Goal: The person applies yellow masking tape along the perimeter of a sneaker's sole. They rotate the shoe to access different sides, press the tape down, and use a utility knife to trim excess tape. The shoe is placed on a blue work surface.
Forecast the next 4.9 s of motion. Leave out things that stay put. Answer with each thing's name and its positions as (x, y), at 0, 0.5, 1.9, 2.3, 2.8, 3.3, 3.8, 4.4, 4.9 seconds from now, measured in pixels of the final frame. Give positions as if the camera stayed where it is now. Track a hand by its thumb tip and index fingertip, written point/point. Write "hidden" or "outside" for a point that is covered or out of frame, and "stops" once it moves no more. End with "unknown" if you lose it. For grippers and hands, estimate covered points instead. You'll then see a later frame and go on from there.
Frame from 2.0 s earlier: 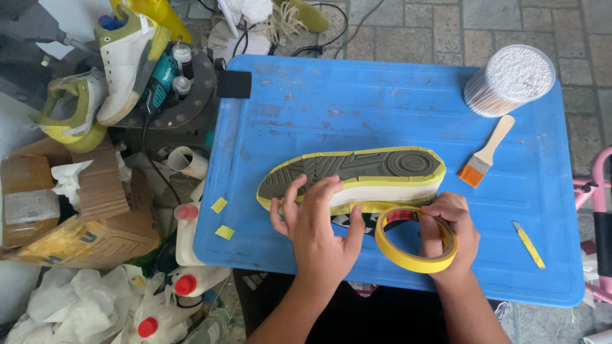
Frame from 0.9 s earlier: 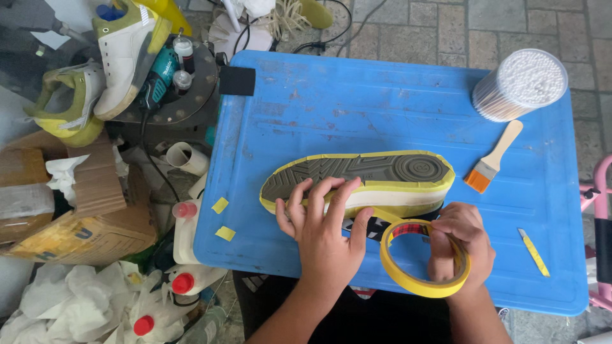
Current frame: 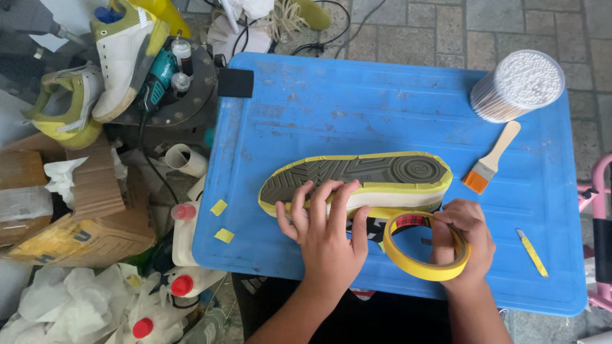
left hand: (367, 207)/(356, 185) (357, 214)/(354, 183) (379, 215)/(357, 185) (381, 208)/(357, 182) (357, 208)/(356, 181) (354, 213)/(354, 180) (349, 213)/(352, 182) (354, 222)/(356, 180) (384, 209)/(385, 178)
right hand: (440, 216)/(446, 215) (438, 215)/(445, 213) (434, 217)/(444, 214) (431, 221)/(441, 216) stops

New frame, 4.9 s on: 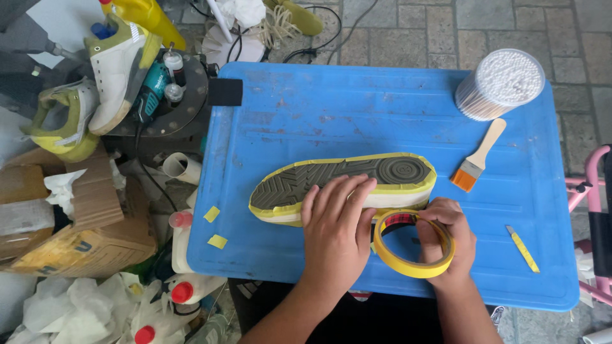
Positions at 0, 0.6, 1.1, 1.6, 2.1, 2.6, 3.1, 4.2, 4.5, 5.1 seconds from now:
roll of yellow masking tape: (415, 244) (446, 236) (444, 235) (445, 233) (449, 230) (449, 230) (440, 238) (461, 217) (461, 216) (446, 239)
left hand: (371, 210)/(370, 179) (371, 210)/(370, 181) (372, 211)/(370, 181) (376, 212)/(371, 181) (382, 210)/(371, 181) (385, 208)/(370, 181) (391, 206)/(371, 181) (391, 208)/(373, 179) (400, 207)/(375, 180) (385, 221)/(382, 184)
right hand: (421, 220)/(429, 215) (454, 211)/(454, 205) (458, 214)/(455, 208) (456, 213)/(454, 210) (462, 210)/(459, 207) (460, 213)/(457, 208) (443, 213)/(436, 209) (468, 201)/(450, 199) (467, 201)/(449, 199) (452, 219)/(436, 221)

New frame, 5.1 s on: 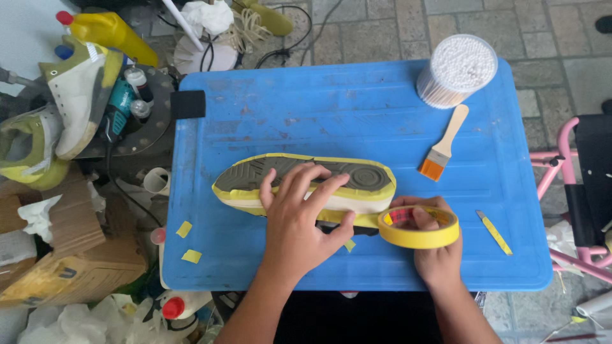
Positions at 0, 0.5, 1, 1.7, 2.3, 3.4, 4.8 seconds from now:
roll of yellow masking tape: (419, 226) (425, 226) (425, 224) (429, 222) (426, 223) (431, 218) (421, 231)
left hand: (353, 215)/(345, 178) (359, 216)/(348, 174) (358, 209)/(348, 175) (360, 211)/(350, 169) (366, 214)/(352, 174) (371, 204)/(353, 171) (365, 220)/(351, 178)
right hand: (422, 206)/(409, 209) (429, 207)/(416, 206) (428, 206)/(412, 203) (433, 204)/(415, 201) (432, 205)/(420, 202) (436, 201)/(423, 202) (425, 214)/(419, 207)

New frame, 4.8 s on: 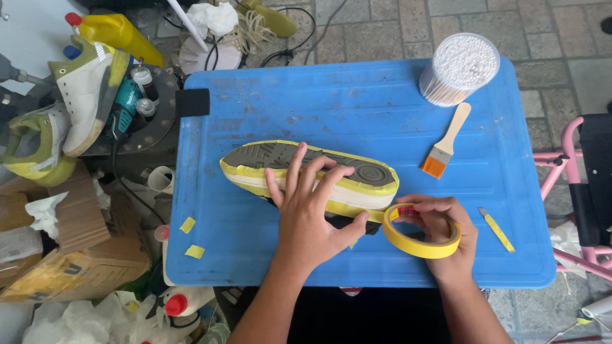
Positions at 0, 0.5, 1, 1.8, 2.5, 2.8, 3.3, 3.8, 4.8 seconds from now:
roll of yellow masking tape: (422, 230) (424, 229) (426, 227) (423, 223) (426, 223) (428, 222) (429, 220) (429, 219) (419, 226)
left hand: (365, 218)/(351, 176) (366, 219)/(352, 176) (367, 213)/(353, 172) (362, 208)/(351, 170) (376, 217)/(352, 169) (379, 210)/(352, 170) (378, 206)/(354, 167) (370, 208)/(354, 169) (364, 219)/(349, 170)
right hand: (425, 213)/(420, 206) (429, 208)/(418, 206) (433, 205)/(421, 205) (429, 207)/(420, 206) (434, 204)/(425, 204) (434, 204)/(427, 203) (438, 203)/(429, 203) (435, 203)/(428, 202) (424, 210)/(415, 207)

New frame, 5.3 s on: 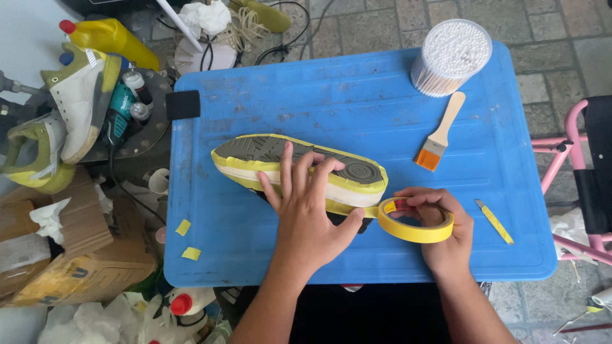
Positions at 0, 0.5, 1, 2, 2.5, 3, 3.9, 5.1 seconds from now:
left hand: (360, 213)/(341, 168) (355, 212)/(343, 170) (347, 211)/(343, 168) (368, 212)/(353, 176) (362, 211)/(355, 174) (368, 217)/(353, 175) (369, 214)/(351, 176) (343, 208)/(341, 168)
right hand: (418, 203)/(412, 201) (420, 201)/(413, 200) (400, 209)/(409, 204) (404, 205)/(421, 209) (406, 203)/(423, 207) (404, 204)/(420, 210) (405, 203)/(425, 211) (402, 202)/(412, 200)

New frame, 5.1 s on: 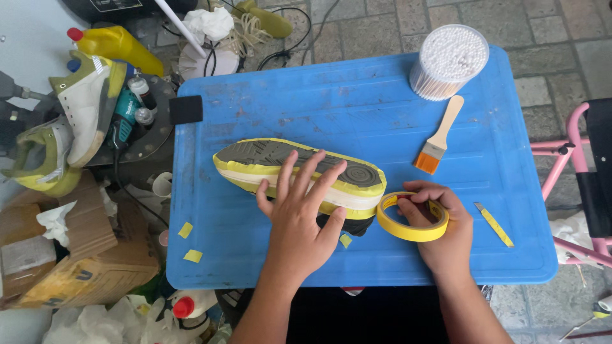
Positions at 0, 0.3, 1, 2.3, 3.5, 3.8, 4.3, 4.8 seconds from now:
black sneaker with taped grey sole: (300, 179) (299, 180) (295, 187) (289, 210) (268, 218) (268, 212) (282, 203) (273, 203)
roll of yellow masking tape: (413, 216) (413, 220) (405, 226) (402, 246) (381, 248) (384, 239) (402, 224) (390, 231)
left hand: (344, 208)/(344, 167) (362, 226)/(348, 176) (351, 252)/(369, 199) (346, 273)/(319, 215) (301, 254)/(293, 203) (304, 242)/(298, 198) (317, 232)/(314, 189) (330, 253)/(307, 198)
right hand: (404, 203)/(414, 201) (402, 203)/(416, 191) (390, 209)/(394, 190) (391, 223)/(390, 208) (371, 224)/(367, 210) (373, 218)/(371, 206) (389, 206)/(389, 194) (378, 211)/(377, 198)

